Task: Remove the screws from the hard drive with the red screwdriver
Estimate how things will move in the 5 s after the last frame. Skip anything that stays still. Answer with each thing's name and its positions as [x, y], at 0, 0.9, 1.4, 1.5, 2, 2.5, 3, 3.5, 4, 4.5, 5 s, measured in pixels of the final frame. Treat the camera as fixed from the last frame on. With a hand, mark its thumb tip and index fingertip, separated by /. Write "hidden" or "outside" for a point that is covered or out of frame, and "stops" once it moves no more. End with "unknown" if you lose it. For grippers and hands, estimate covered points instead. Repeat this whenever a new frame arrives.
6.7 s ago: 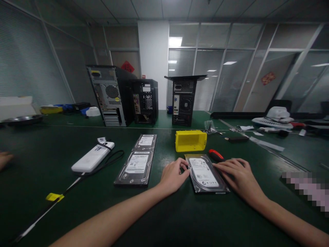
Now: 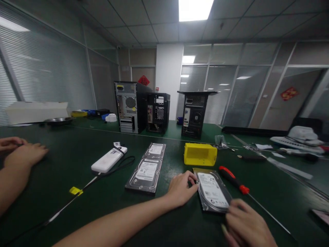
red and black screwdriver: [243, 189] [245, 146] [238, 154] [237, 155] [236, 155] [235, 155] [236, 156] [236, 156] [235, 156] [236, 156] [238, 157]

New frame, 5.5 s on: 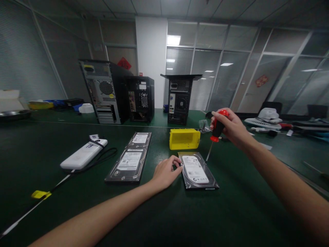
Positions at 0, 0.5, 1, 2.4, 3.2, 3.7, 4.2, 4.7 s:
right hand: [214, 114]/[216, 114] [213, 113]/[213, 115] [208, 114]/[210, 113] [208, 112]/[208, 116] [209, 120]/[213, 121] [211, 115]/[207, 116] [211, 117]/[213, 120] [208, 117]/[216, 121]

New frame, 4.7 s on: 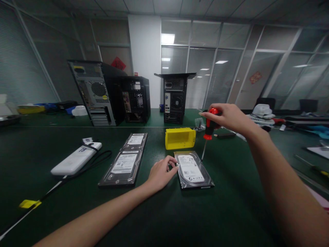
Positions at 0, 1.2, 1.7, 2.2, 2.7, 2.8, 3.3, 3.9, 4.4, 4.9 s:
left hand: [178, 167]/[177, 164] [178, 167]/[177, 164] [178, 166]/[177, 164] [189, 179]/[188, 172] [182, 199]/[174, 199] [168, 191]/[157, 195] [134, 191]/[125, 189] [120, 196]/[115, 189] [113, 205]/[114, 189] [118, 193]/[121, 187]
right hand: [201, 116]/[209, 120] [205, 115]/[201, 115] stops

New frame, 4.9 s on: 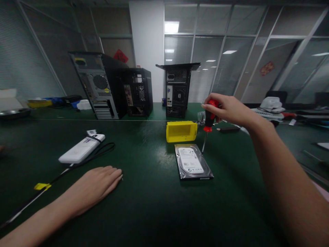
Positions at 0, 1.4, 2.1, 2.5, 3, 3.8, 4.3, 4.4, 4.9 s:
left hand: [119, 181]/[122, 176] [185, 134]/[181, 135] [181, 133]/[180, 136] [181, 133]/[180, 136] [181, 135]/[179, 136] [179, 148]/[179, 149] [178, 146]/[178, 149] stops
right hand: [203, 108]/[204, 108] [204, 108]/[205, 108] [204, 107]/[205, 108] [206, 107]/[207, 107] [206, 107]/[208, 108] [206, 107]/[207, 109] [209, 105]/[203, 105] [206, 105]/[204, 107] [209, 102]/[211, 111]

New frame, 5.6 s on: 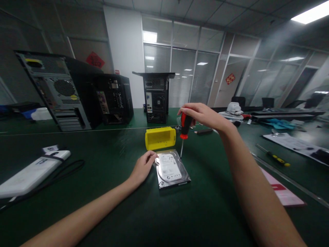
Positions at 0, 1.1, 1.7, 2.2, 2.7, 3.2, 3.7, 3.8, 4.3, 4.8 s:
left hand: [156, 155]/[158, 159] [157, 155]/[158, 156] [157, 155]/[158, 156] [158, 157]/[159, 157] [158, 158]/[159, 157] [158, 158]/[159, 158] [157, 157]/[158, 155] [158, 158]/[159, 157] [154, 175]/[156, 167] [153, 175]/[156, 165]
right hand: [181, 110]/[180, 118] [179, 109]/[179, 114] [181, 109]/[181, 116] [180, 110]/[180, 117] [177, 113]/[180, 118] [179, 111]/[176, 115] [177, 113]/[178, 119] [177, 113]/[178, 117] [176, 115]/[179, 119] [180, 115]/[180, 114]

